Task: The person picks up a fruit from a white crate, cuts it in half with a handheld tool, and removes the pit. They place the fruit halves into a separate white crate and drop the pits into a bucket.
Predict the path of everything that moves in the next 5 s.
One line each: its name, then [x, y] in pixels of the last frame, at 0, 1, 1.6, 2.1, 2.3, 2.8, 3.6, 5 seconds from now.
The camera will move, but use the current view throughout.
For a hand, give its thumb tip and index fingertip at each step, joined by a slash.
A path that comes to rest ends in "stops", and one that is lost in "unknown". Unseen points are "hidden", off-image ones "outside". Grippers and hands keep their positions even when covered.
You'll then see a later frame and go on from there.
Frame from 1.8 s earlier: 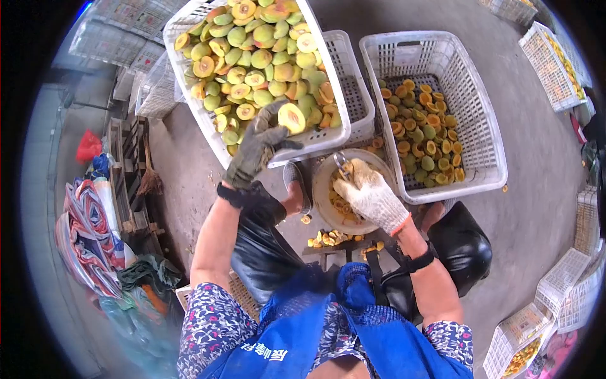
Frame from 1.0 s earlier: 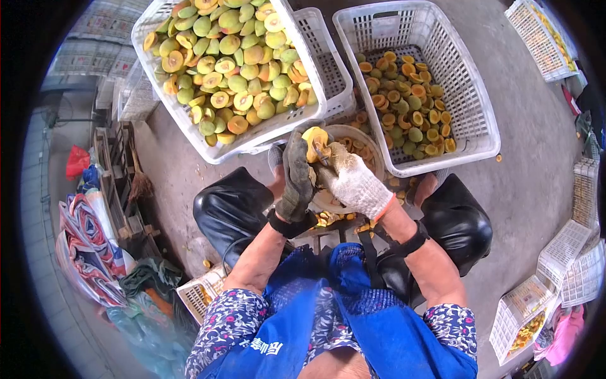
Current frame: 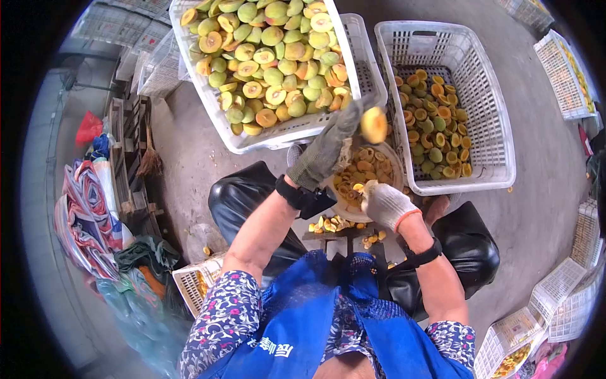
metal pitting tool: [363, 189] [367, 143] [364, 157] [356, 175] [359, 206] [366, 192] [381, 139] [386, 139]
yellow-green peach half: hidden [358, 133] [358, 147] [360, 161] hidden hidden hidden hidden
left hand: [350, 124]/[349, 98] [353, 143]/[356, 112] [351, 133]/[365, 130] [354, 138]/[368, 155] [363, 143]/[360, 156] [302, 100]/[308, 88] [338, 142]/[346, 118] [271, 114]/[278, 105]
right hand: [364, 203]/[370, 199] [364, 175]/[363, 162] [357, 179]/[360, 167] [359, 200]/[354, 196] [362, 215]/[360, 212] [371, 198]/[373, 194] [364, 162]/[367, 153] [366, 155]/[373, 155]

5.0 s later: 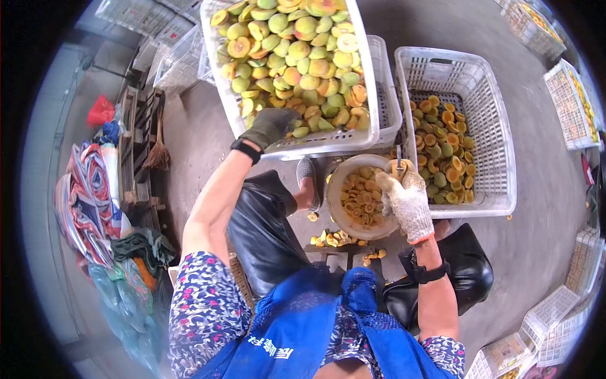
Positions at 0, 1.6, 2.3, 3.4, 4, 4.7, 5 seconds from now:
metal pitting tool: [400, 163] [381, 188] [354, 226] [374, 172] [371, 184] [368, 188] [365, 187]
yellow-green peach half: hidden [372, 179] [347, 181] hidden hidden hidden hidden
yellow-green peach half: hidden hidden hidden [360, 167] [365, 172] [362, 180] [362, 180]
left hand: [290, 126]/[297, 119] [369, 170]/[378, 164] [358, 163]/[365, 183] [354, 159]/[365, 160] [352, 159]/[374, 161] [354, 161]/[368, 168] [355, 156]/[368, 168]
right hand: [381, 176]/[386, 176] [375, 208]/[369, 210] [361, 244]/[361, 239] [368, 204]/[367, 192] [370, 208]/[372, 201] [361, 207]/[365, 197] [359, 212]/[363, 201]

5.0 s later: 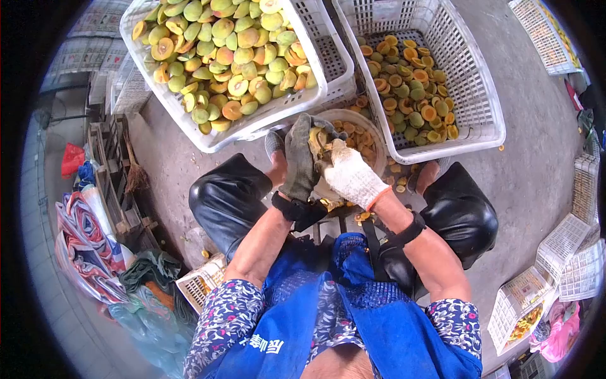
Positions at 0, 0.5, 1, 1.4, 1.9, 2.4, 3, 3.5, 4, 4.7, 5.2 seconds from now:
metal pitting tool: [327, 147] [325, 149] [320, 162] [310, 170] [344, 175] [314, 136] [323, 143] [322, 151] [317, 170] [336, 167] [335, 163]
yellow-green peach half: [317, 140] [317, 139] [312, 155] [304, 161] [363, 55] hidden hidden hidden hidden hidden hidden
yellow-green peach half: hidden hidden hidden hidden hidden [297, 121] [310, 133] [312, 142] [309, 158] [401, 79] hidden
left hand: [302, 117]/[321, 125] [306, 116]/[327, 124] [311, 128]/[325, 144] [284, 134]/[298, 139] [252, 110]/[245, 99] [281, 116]/[297, 104] [292, 120]/[318, 115] [299, 120]/[329, 124] [295, 129]/[314, 150] [246, 76]/[236, 69] [249, 86]/[241, 71]
right hand: [327, 175]/[329, 162] [321, 167]/[321, 166] [323, 181]/[334, 183] [306, 193]/[306, 191] [343, 185]/[346, 182] [317, 162]/[318, 151] [329, 174]/[325, 160] [327, 176]/[326, 167] [318, 196]/[324, 194] [337, 176]/[342, 171] [341, 178]/[342, 171]

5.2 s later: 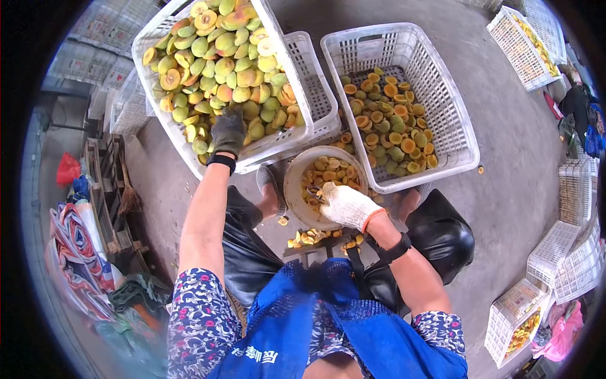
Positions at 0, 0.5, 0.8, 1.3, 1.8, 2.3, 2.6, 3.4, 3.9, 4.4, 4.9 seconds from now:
metal pitting tool: [320, 193] [308, 164] [318, 157] [318, 163] [310, 188] [325, 197] [323, 192] [324, 155] [326, 155] [315, 168] [316, 182]
yellow-green peach half: hidden [279, 140] [301, 148] [312, 151] [307, 173] [323, 124] hidden hidden hidden hidden hidden
yellow-green peach half: hidden hidden hidden hidden hidden hidden hidden [314, 144] [319, 147] [309, 161] [313, 170]
left hand: [246, 122]/[239, 108] [268, 139]/[273, 134] [293, 152]/[292, 147] [302, 155]/[301, 151] [302, 153]/[317, 169] [263, 116]/[281, 113] [265, 117]/[253, 103] [305, 148]/[308, 132] [313, 155]/[312, 135] [301, 141]/[318, 146] [304, 150]/[318, 158]
right hand: [326, 206]/[326, 201] [313, 190]/[311, 181] [320, 182]/[320, 173] [320, 187]/[319, 178] [308, 205]/[311, 205] [330, 207]/[333, 204] [326, 201]/[329, 196] [319, 182]/[321, 170] [322, 177]/[325, 172] [311, 184]/[309, 184] [311, 196]/[313, 189]

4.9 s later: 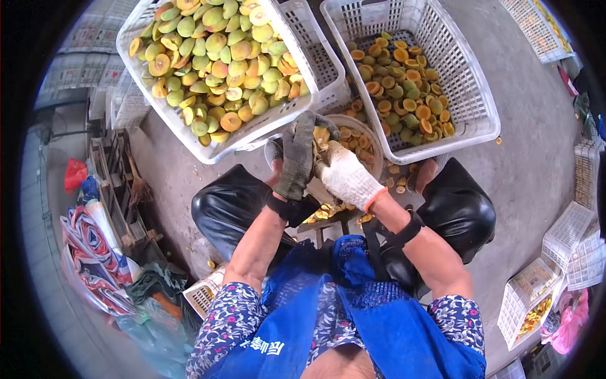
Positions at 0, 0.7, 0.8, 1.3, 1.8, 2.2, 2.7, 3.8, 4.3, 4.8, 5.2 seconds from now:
metal pitting tool: [324, 152] [334, 169] [340, 170] [330, 157] [313, 131] [331, 118] [331, 131] [318, 161] [333, 166] [356, 160] [317, 124]
yellow-green peach half: [320, 138] [273, 139] [288, 102] hidden hidden hidden hidden hidden hidden hidden hidden
yellow-orange peach half: [230, 121] [230, 121] [230, 121] [244, 115] [266, 105] [315, 106] [323, 117] [304, 154] [350, 34] hidden hidden
yellow-green peach half: hidden hidden hidden hidden hidden hidden hidden hidden hidden [243, 85] [301, 111]
left hand: [308, 116]/[324, 125] [256, 122]/[276, 120] [244, 89]/[274, 83] [236, 118]/[237, 106] [255, 107]/[259, 100] [315, 117]/[305, 94] [309, 116]/[312, 100] [296, 134]/[310, 137] [248, 51]/[263, 50] [243, 89]/[239, 75] [286, 114]/[293, 100]
right hand: [318, 167]/[321, 159] [331, 187]/[334, 178] [342, 181]/[346, 175] [336, 167]/[336, 161] [316, 163]/[312, 153] [332, 149]/[332, 139] [328, 154]/[332, 135] [325, 180]/[327, 173] [336, 177]/[336, 170] [353, 178]/[356, 173] [323, 158]/[322, 150]

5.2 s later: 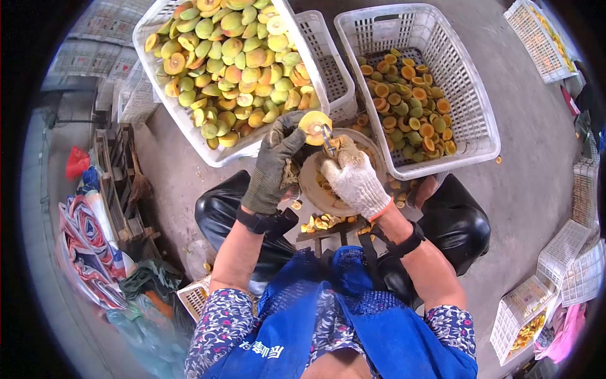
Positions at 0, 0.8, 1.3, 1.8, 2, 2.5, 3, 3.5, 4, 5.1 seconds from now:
metal pitting tool: [328, 140] [338, 145] [326, 165] [348, 188] [344, 182] [331, 144] [327, 150] [331, 164] [321, 179] [333, 139]
yellow-green peach half: [314, 127] [333, 134] [325, 151] [282, 122] [338, 79] hidden hidden hidden hidden hidden
yellow-green peach half: hidden hidden hidden hidden hidden [307, 130] [316, 142] [323, 153] [321, 161] hidden
left hand: [301, 129]/[307, 116] [318, 129]/[329, 122] [313, 124]/[330, 141] [245, 109]/[273, 94] [279, 110]/[268, 95] [290, 125]/[301, 114] [296, 128]/[317, 120] [306, 137]/[329, 138] [316, 132]/[333, 152] [287, 122]/[296, 107]
right hand: [332, 173]/[331, 165] [335, 173]/[339, 158] [323, 180]/[326, 167] [349, 196]/[354, 192] [346, 191]/[349, 187] [327, 174]/[329, 162] [329, 180]/[332, 168] [334, 189]/[330, 176] [321, 189]/[325, 182] [328, 160]/[332, 155]

